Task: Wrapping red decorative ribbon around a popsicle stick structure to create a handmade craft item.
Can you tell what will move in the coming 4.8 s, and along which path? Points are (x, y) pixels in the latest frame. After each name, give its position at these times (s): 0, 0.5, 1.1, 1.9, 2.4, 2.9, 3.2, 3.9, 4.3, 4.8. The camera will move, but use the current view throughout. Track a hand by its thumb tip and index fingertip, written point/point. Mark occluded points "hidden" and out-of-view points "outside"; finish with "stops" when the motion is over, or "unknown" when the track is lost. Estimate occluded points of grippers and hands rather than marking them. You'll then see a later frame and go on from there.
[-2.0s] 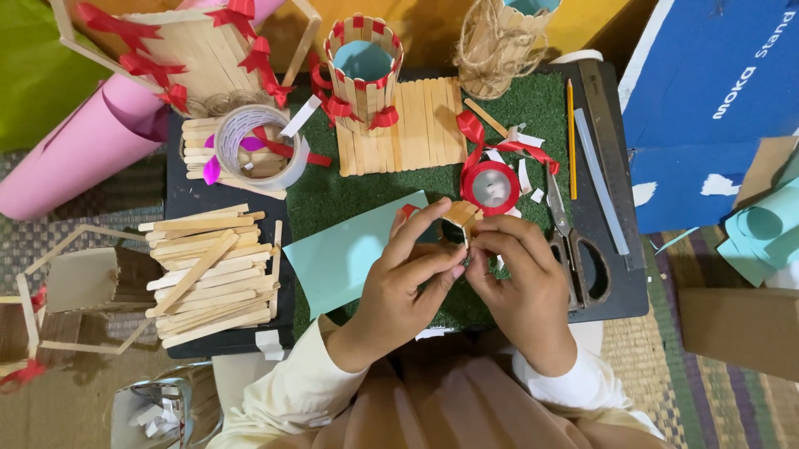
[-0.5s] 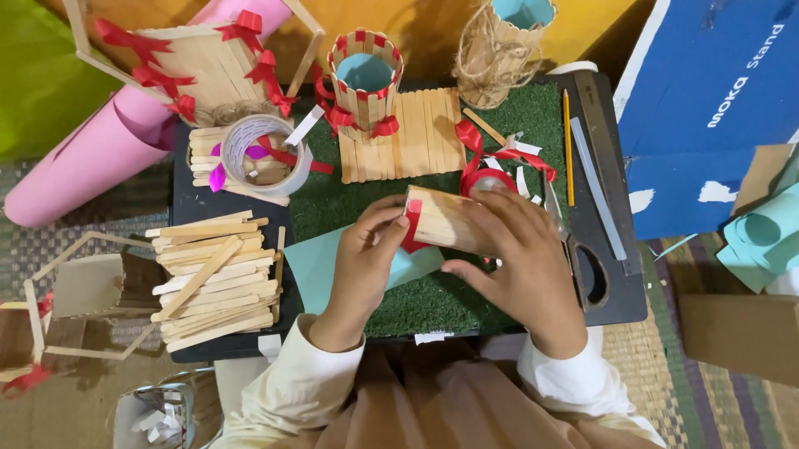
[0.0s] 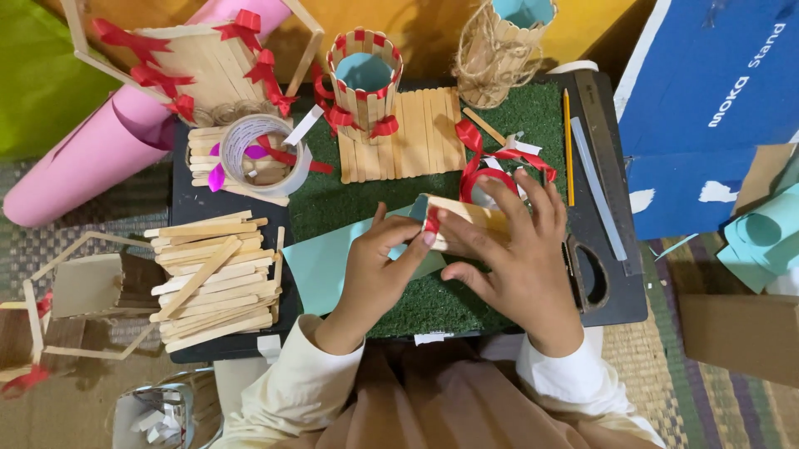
popsicle stick cylinder with blue lining: (464, 227) (452, 222) (465, 190) (437, 167) (456, 186) (487, 324) (487, 302) (498, 286) (494, 272) (457, 247)
short red ribbon strip: (431, 224) (414, 215) (404, 208) (397, 208) (386, 209) (468, 247) (471, 235) (508, 207) (511, 210) (442, 236)
left hand: (429, 233)/(436, 232) (413, 220)/(421, 234) (419, 226)/(415, 201) (387, 205)/(387, 184) (405, 227)/(395, 184) (445, 320)/(468, 300) (466, 308)/(450, 301) (447, 267)/(449, 285) (445, 260)/(450, 269) (422, 240)/(442, 247)
right hand: (435, 266)/(439, 212) (441, 261)/(457, 199) (544, 195)/(552, 182) (419, 240)/(420, 250) (431, 237)/(430, 238) (488, 229)/(485, 231) (490, 229)/(493, 220) (523, 194)/(565, 155) (514, 214)/(558, 167) (454, 250)/(456, 220)

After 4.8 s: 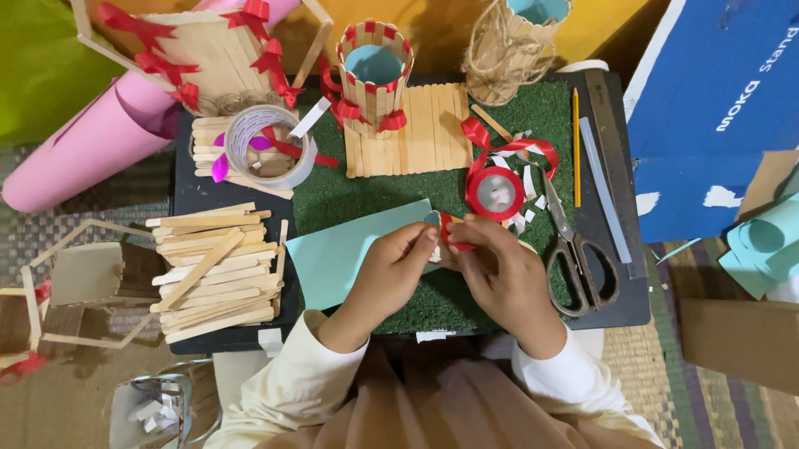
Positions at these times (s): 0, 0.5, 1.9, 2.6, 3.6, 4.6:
popsicle stick cylinder with blue lining: (464, 243) (476, 232) (444, 166) (437, 154) (438, 157) (443, 158)
short red ribbon strip: (449, 232) (430, 231) (410, 215) (416, 221) (429, 228) (439, 229)
left hand: (429, 236)/(449, 243) (419, 225)/(434, 221) (415, 212)/(411, 193) (407, 215)/(409, 198) (406, 211)/(418, 199) (419, 215)/(430, 201)
right hand: (461, 246)/(464, 215) (433, 259)/(424, 260) (435, 234)/(441, 240) (440, 231)/(444, 230) (459, 215)/(464, 210) (454, 225)/(482, 185)

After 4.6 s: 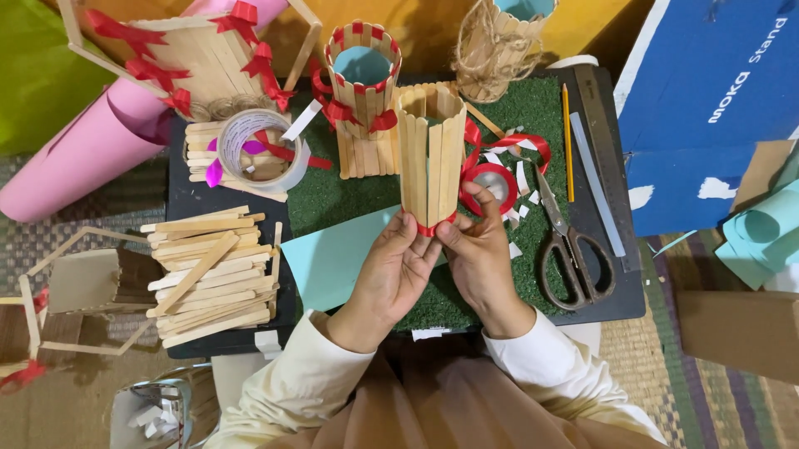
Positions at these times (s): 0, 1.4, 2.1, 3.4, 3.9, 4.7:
popsicle stick cylinder with blue lining: (431, 158) (444, 162) (457, 201) (421, 218) (404, 228) (404, 228)
short red ribbon strip: (428, 229) (413, 220) hidden hidden hidden hidden
metal scissors with dark handles: (564, 238) (564, 238) (564, 238) (564, 238) (564, 238) (567, 222)
white double-sided tape strip: (302, 120) (302, 120) (302, 120) (302, 120) (309, 125) (247, 91)
left hand: (408, 215)/(419, 201) (396, 191)/(409, 187) (468, 287)/(407, 167) (454, 269)/(391, 160) (288, 144)/(284, 124) (257, 119)/(253, 109)
right hand: (442, 225)/(470, 185) (427, 229)/(474, 156) (443, 243)/(456, 195) (558, 186)/(549, 172) (596, 188)/(582, 169) (592, 267)/(610, 254)

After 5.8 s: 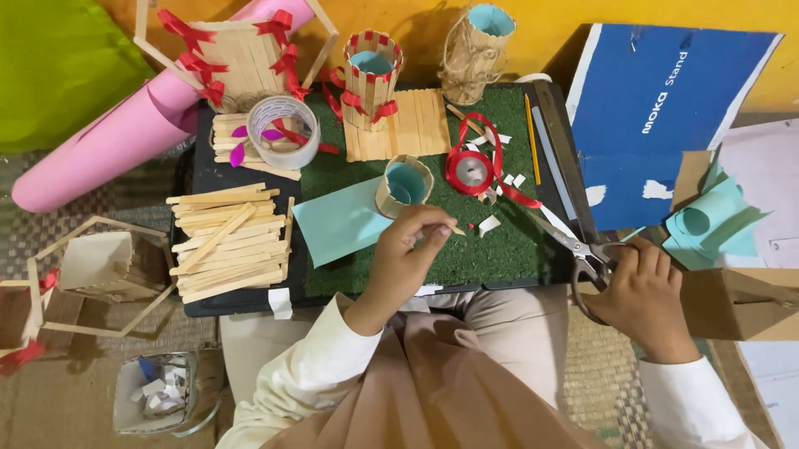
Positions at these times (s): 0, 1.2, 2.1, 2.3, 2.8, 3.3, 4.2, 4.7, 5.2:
metal scissors with dark handles: (581, 253) (615, 237) (585, 251) (560, 223) (520, 180) (443, 252) (446, 252) (454, 249) (441, 254)
white double-sided tape strip: (454, 229) (531, 155) (498, 205) (488, 221) (437, 205) (367, 185) (414, 201) (368, 175) (391, 189)
left hand: (449, 234)/(453, 225) (511, 199)/(523, 149) (510, 206)/(516, 197) (470, 235)/(480, 173) (435, 224)/(408, 173) (354, 200)/(359, 202) (402, 213)/(403, 214) (359, 194)/(373, 185) (382, 200)/(390, 198)
right hand: (575, 287)/(620, 250) (589, 276)/(648, 237) (550, 287)/(573, 246) (513, 257)/(516, 225) (463, 202)/(467, 204) (449, 313)/(435, 244) (469, 319)/(433, 268) (458, 309)/(439, 238) (435, 329)/(438, 261)

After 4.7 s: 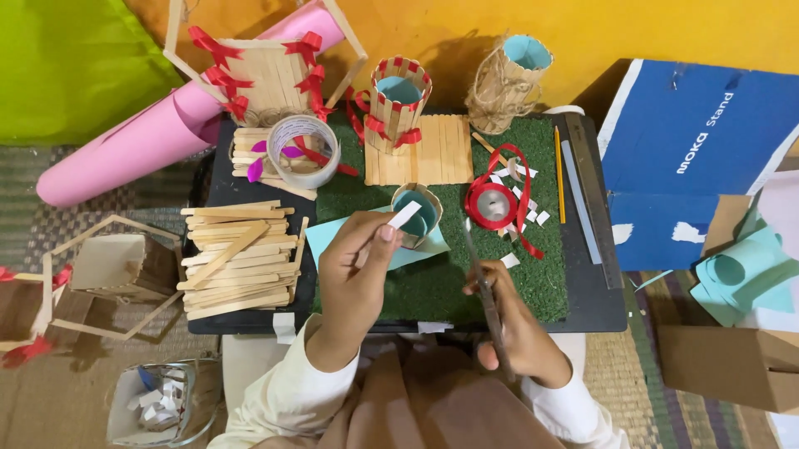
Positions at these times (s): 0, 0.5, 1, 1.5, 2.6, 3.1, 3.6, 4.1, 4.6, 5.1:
metal scissors with dark handles: (487, 299) (472, 300) (480, 293) (523, 250) (473, 278) (471, 266) (472, 265) (472, 258) (463, 271) (548, 222)
white double-sided tape strip: (404, 215) (427, 230) (423, 231) (469, 252) (411, 196) (442, 213) (443, 212) (348, 174) (338, 217) (331, 185)
small white tape piece: hidden hidden hidden hidden hidden hidden hidden (441, 208) (396, 205) (406, 208)
left hand: (393, 233)/(407, 223) (416, 241)/(424, 238) (417, 244)/(421, 241) (457, 253)/(474, 253) (397, 212)/(400, 214) (425, 225)/(423, 223) (426, 226)/(424, 225) (417, 229)/(354, 168) (391, 229)/(338, 196) (404, 226)/(321, 169)
right hand: (485, 363)/(466, 276) (457, 379)/(462, 299) (458, 364)/(470, 287) (478, 257)/(482, 261) (475, 352)/(464, 284) (467, 343)/(459, 282) (457, 347)/(467, 280) (444, 308)/(491, 264) (456, 308)/(486, 269) (534, 252)/(571, 242)

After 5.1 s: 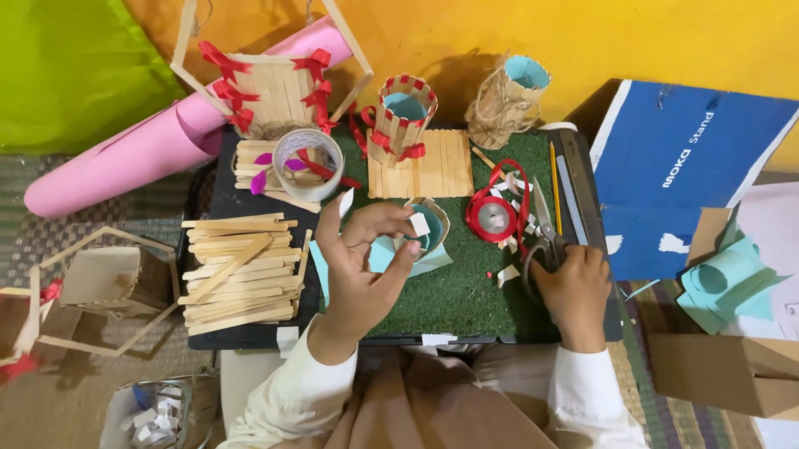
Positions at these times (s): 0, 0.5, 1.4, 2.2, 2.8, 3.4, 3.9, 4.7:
metal scissors with dark handles: (548, 237) (539, 245) (558, 223) stops
white double-sided tape strip: (346, 202) (340, 206) (405, 239) (381, 197) (367, 206) hidden hidden (276, 166)
small white tape piece: (419, 224) (426, 229) (506, 238) (565, 241) (505, 280) (549, 267) (558, 278) (611, 231)
left hand: (415, 242)/(338, 187) (425, 249)/(339, 191) (446, 265)/(411, 221) (447, 260)/(381, 192) (433, 269)/(371, 205) (454, 283)/(466, 261) (457, 280)/(451, 248) (263, 157)/(257, 167)
right hand: (532, 265)/(568, 255) (531, 260)/(560, 252) (512, 238)/(506, 247) (486, 252)/(563, 246) (462, 259)/(489, 266) (480, 267)/(542, 264) (490, 262)/(550, 276) (532, 243)/(612, 235)

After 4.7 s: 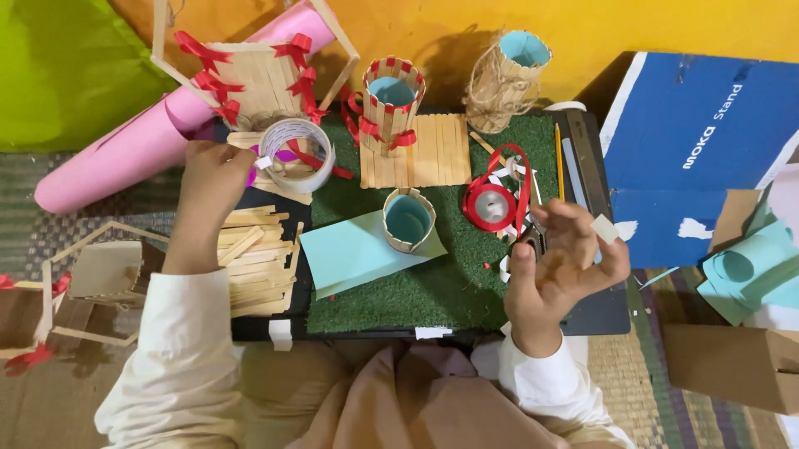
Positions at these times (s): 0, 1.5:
white double-sided tape strip: (263, 162) (292, 216)
left hand: (249, 154)/(245, 164) (365, 230)/(354, 215)
right hand: (522, 241)/(604, 235) (524, 230)/(531, 189)

